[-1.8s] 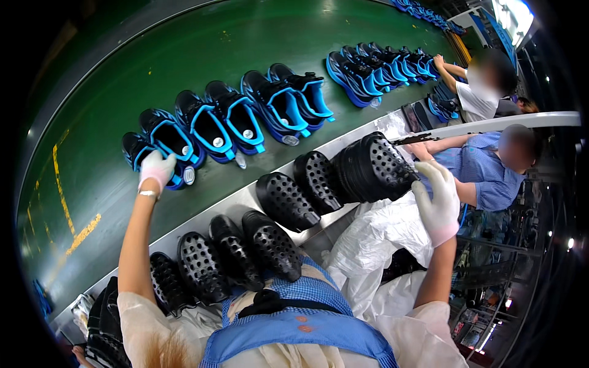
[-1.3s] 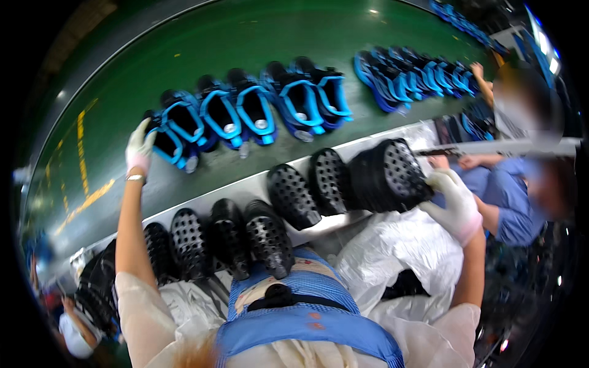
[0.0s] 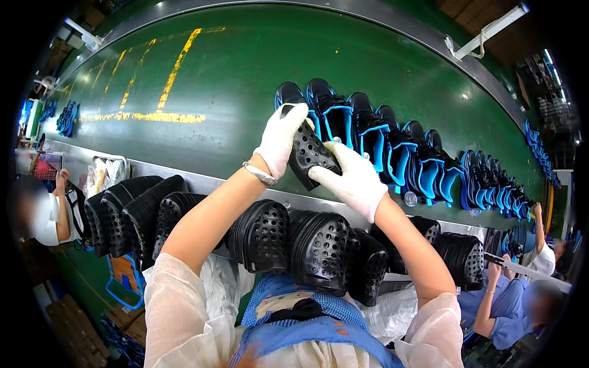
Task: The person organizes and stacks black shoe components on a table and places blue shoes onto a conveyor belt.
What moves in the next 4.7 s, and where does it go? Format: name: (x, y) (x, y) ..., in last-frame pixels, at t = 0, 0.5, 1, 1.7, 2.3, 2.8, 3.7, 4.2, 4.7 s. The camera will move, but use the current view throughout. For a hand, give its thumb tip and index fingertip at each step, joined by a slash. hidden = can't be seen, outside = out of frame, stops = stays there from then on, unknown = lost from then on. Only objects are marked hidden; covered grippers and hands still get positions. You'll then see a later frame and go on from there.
stack of black perforated shoe inserts: (258, 236) (258, 236) (258, 236) (258, 236) (258, 236) (258, 236) (275, 236) (274, 236) (265, 254)
black perforated shoe insert: (311, 155) (446, 213) (485, 271) (494, 286) (481, 273) (481, 273) hidden hidden hidden
left hand: (304, 105)/(305, 112) (383, 155)/(382, 142) (260, 185)/(270, 168) (298, 235)/(303, 216) (265, 253)/(264, 236) (229, 232)/(224, 220) (242, 230)/(247, 232) (245, 233)/(254, 227) (236, 255)/(249, 249)
right hand: (314, 170)/(327, 146) (436, 237)/(458, 211) (489, 281)/(495, 275) (494, 293)/(498, 289) (484, 279)/(490, 268) (396, 271)/(401, 247) (309, 241)/(319, 208) (281, 235)/(298, 200) (270, 249)/(284, 218)

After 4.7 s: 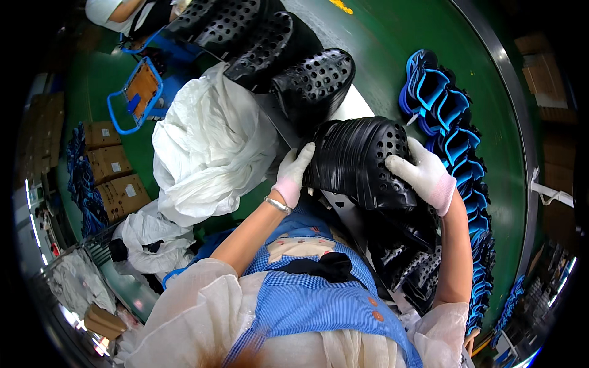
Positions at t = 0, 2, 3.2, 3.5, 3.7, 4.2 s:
stack of black perforated shoe inserts: (359, 162) (206, 127) stops
stack of black perforated shoe inserts: (402, 227) (402, 227) (272, 198) (186, 170) stops
left hand: (309, 144)/(312, 151) (257, 175)/(256, 162) (236, 177)/(238, 179) (166, 183)/(173, 187) (174, 191)/(176, 193) (176, 200)/(168, 203)
right hand: (388, 160)/(397, 149) (298, 211)/(307, 180) (325, 225)/(339, 189) (223, 175)/(222, 139) (212, 169)/(201, 142) (221, 173)/(214, 143)

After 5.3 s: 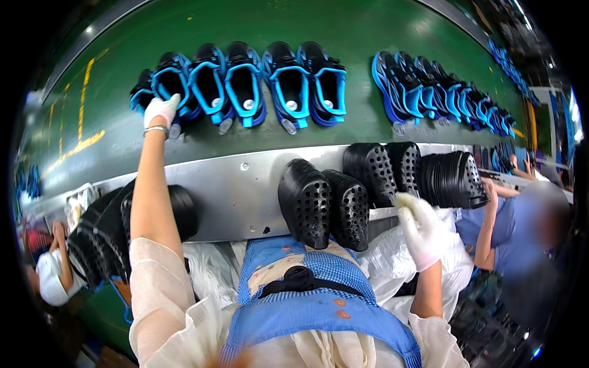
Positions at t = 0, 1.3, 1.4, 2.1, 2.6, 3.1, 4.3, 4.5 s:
black and blue sneaker: (143, 93) (203, 85) (203, 85) (203, 85) (203, 85) (203, 85) (193, 86) (194, 82)
black and blue sneaker: (174, 85) (229, 62) stops
black perforated shoe insert: (315, 210) (315, 210) (315, 210) (240, 147) (208, 113) (211, 125) hidden hidden
left hand: (177, 96)/(160, 103) (232, 168)/(226, 156) (237, 172)/(234, 160) (206, 115)/(212, 114) (183, 122)/(194, 110) (197, 115)/(197, 116) (222, 107)/(220, 109) (224, 105)/(225, 110)
right hand: (403, 210)/(400, 197) (324, 252)/(327, 229) (332, 259)/(335, 234) (245, 164)/(259, 143) (212, 90)/(228, 93) (211, 141)/(222, 124) (191, 94)/(205, 87) (198, 92)/(203, 87)

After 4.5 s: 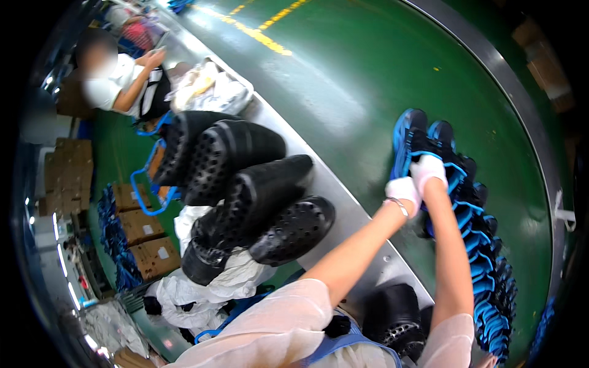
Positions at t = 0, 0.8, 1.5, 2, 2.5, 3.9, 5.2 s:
black and blue sneaker: (409, 144) (388, 134) (366, 117) stops
black and blue sneaker: (445, 147) (445, 147) (445, 147) (445, 147) (445, 147) (406, 140) (401, 124)
black perforated shoe insert: hidden hidden (400, 343) (401, 343) (413, 310) (416, 157) hidden
left hand: (412, 194)/(407, 195) (386, 174)/(383, 168) (393, 294)/(396, 286) (391, 305)/(396, 296) (419, 309)/(427, 295) (404, 187)/(399, 182) (403, 183)/(399, 181)
right hand: (410, 162)/(413, 160) (443, 274)/(449, 257) (388, 361)/(408, 351) (377, 360)/(402, 352) (402, 342)/(424, 321) (424, 157)/(433, 167) (405, 148)/(404, 148)

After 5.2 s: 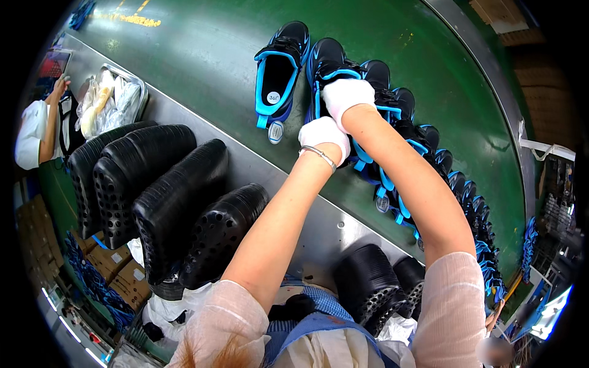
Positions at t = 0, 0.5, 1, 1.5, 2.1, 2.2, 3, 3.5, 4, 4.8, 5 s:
black and blue sneaker: (329, 74) (326, 81) (310, 82) (317, 66) (304, 66) (309, 69) (272, 58) stops
black and blue sneaker: (375, 83) (375, 83) (375, 83) (375, 83) (375, 83) (375, 83) (350, 96) (347, 127) (324, 102) stops
black perforated shoe insert: hidden hidden hidden hidden hidden hidden (382, 315) (382, 315) (382, 315) (367, 306) (357, 284)
left hand: (342, 140)/(336, 138) (332, 132)/(321, 129) (314, 85)/(289, 78) (301, 90)/(280, 84) (296, 87)/(286, 82) (293, 86)/(284, 84) (382, 84)/(382, 67) (385, 97)/(366, 99) (324, 206)/(324, 184) (376, 287)/(386, 274) (363, 262)/(368, 247)
right hand: (336, 100)/(336, 100) (364, 150)/(364, 148) (414, 280)/(415, 275) (325, 103)/(341, 89) (326, 90)/(327, 79) (325, 92)/(327, 80) (344, 148)/(352, 130) (363, 183)/(368, 171) (362, 329)/(381, 314) (364, 338)/(383, 313) (357, 314)/(374, 286)

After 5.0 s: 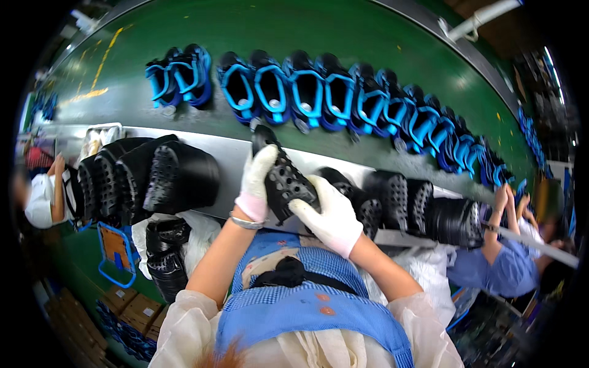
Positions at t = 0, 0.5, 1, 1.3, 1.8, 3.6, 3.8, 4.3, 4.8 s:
black and blue sneaker: (238, 87) (238, 87) (238, 78) (240, 79) (229, 82) (215, 82) stops
black and blue sneaker: (270, 87) (270, 87) (270, 87) (270, 87) (270, 87) (270, 87) (270, 87) (246, 69) (242, 70)
black perforated shoe insert: (283, 177) (256, 108) hidden hidden hidden hidden hidden hidden hidden
black perforated shoe insert: (370, 216) (370, 216) (370, 216) (370, 216) (370, 216) (259, 115) (259, 96) hidden hidden
left hand: (268, 148)/(279, 143) (252, 120)/(246, 107) (265, 111)/(258, 112) (269, 112)/(263, 112) (252, 113)/(245, 112) (248, 98)/(258, 103) (244, 97)/(241, 97) (261, 110)/(257, 105) (264, 110)/(262, 112)
right hand: (294, 205)/(308, 179) (263, 109)/(282, 104) (239, 88)/(246, 89) (239, 89)/(242, 89) (250, 95)/(254, 87) (279, 137)/(294, 130) (273, 111)/(291, 112) (253, 88)/(255, 85) (243, 81)/(244, 82)

